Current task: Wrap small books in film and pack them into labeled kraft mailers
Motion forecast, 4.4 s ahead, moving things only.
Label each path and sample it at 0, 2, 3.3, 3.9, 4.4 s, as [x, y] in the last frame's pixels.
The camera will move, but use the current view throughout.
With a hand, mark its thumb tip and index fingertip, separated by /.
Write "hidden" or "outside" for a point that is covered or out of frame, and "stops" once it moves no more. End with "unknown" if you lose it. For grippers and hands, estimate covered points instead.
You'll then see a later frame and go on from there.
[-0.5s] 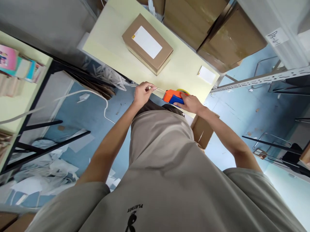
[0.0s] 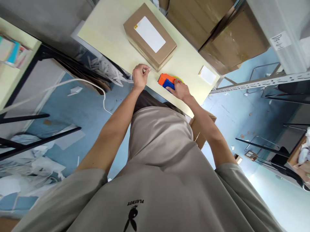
orange and blue tape dispenser: [168, 82] [172, 93] [160, 80] [159, 83] [191, 101]
small kraft mailer box: [150, 37] [153, 42] [162, 54] [169, 52] [170, 55]
left hand: [152, 66]/[149, 69] [161, 63]/[157, 69] [152, 54]/[152, 39] [182, 65]/[175, 43] [185, 65]/[179, 53]
right hand: [164, 85]/[173, 83] [168, 94]/[172, 94] [163, 81]/[161, 78] [157, 82]/[159, 83] [188, 97]/[191, 101]

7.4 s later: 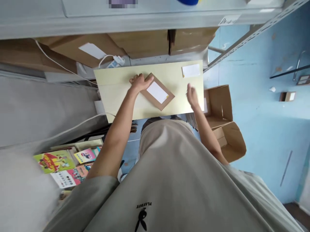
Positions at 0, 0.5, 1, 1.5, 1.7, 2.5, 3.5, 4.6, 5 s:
small kraft mailer box: [156, 92] [158, 91] [153, 96] [152, 97] [158, 91] [165, 83] stops
white adhesive label: [191, 70] [191, 70] [191, 70] [191, 70] [191, 70] [191, 70] [191, 70] [190, 67] [182, 65]
left hand: [153, 77]/[144, 75] [144, 79]/[144, 84] [142, 100]/[140, 97] [140, 96]/[137, 101] [145, 98]/[144, 97] [155, 87]/[153, 86] [171, 84]/[167, 83] [181, 76]/[177, 77] [180, 58]/[176, 61]
right hand: [189, 78]/[182, 82] [182, 96]/[176, 95] [168, 94]/[169, 96] [162, 96]/[167, 104] [169, 97]/[172, 97] [180, 76]/[180, 72] [183, 73]/[181, 74] [196, 65]/[194, 68] [184, 62]/[182, 71]

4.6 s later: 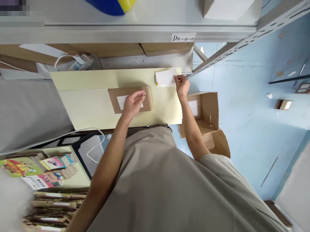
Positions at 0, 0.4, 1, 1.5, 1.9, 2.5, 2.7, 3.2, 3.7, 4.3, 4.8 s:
white adhesive label: [166, 78] [152, 78] [148, 78] [146, 78] [134, 81] [137, 98] [139, 109] [144, 110] [133, 126] [115, 123] [39, 148]
left hand: [146, 95]/[146, 91] [150, 69]/[148, 71] [142, 69]/[141, 72] [141, 68]/[138, 72] [121, 73]/[122, 75] [127, 107]/[129, 107] [132, 113]/[134, 114] [134, 120]/[134, 121] [135, 124]/[136, 124] [123, 125]/[124, 125] unknown
right hand: [175, 75]/[174, 78] [158, 72]/[157, 82] [155, 73]/[156, 82] [156, 72]/[156, 82] [154, 80]/[156, 81] [151, 77]/[153, 85] [149, 99]/[151, 99] [153, 102]/[155, 101] [135, 125]/[137, 122] [125, 124]/[128, 125] [68, 140]/[85, 140]

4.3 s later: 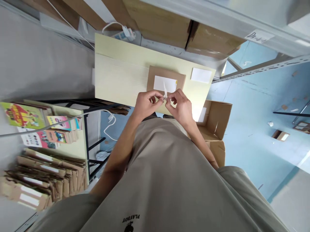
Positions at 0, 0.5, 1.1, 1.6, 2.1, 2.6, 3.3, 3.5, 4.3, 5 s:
white adhesive label: [165, 92] [128, 88] [129, 84] [150, 86] [164, 98] [164, 89] [165, 85] stops
right hand: [166, 99]/[167, 101] [132, 90]/[138, 98] [132, 86]/[137, 93] [142, 100]/[145, 98] [176, 101]/[176, 104] [174, 90]/[175, 95] [177, 86]/[176, 89] [177, 85]/[176, 89] [176, 87]/[175, 89] [174, 86]/[175, 88]

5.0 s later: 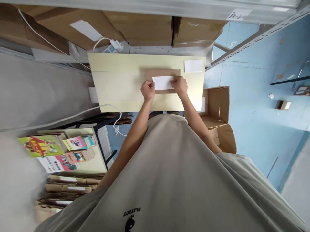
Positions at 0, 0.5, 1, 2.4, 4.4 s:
small kraft mailer box: [163, 81] [163, 81] [163, 81] [162, 82] [209, 95]
left hand: [153, 81]/[153, 84] [153, 81]/[153, 84] [153, 82]/[153, 84] [154, 89]/[149, 85] [197, 102]/[196, 93]
right hand: [170, 81]/[172, 82] [166, 80]/[167, 82] [156, 79]/[160, 82] [169, 87]/[173, 82] [198, 108]/[195, 108]

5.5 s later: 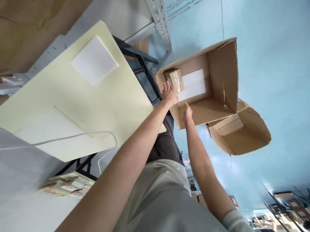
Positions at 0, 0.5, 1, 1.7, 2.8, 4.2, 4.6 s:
large open cardboard carton: [199, 84] [198, 85] [197, 73] [212, 75] stops
small peach-covered book: [79, 195] [79, 195] [79, 195] [79, 195] [79, 195] [82, 197] [43, 223]
left hand: [178, 97]/[171, 81] [179, 107]/[175, 95] [183, 113]/[181, 99] [70, 165]/[57, 150] outside/[57, 223] [85, 201]/[90, 196] [46, 231]/[58, 217]

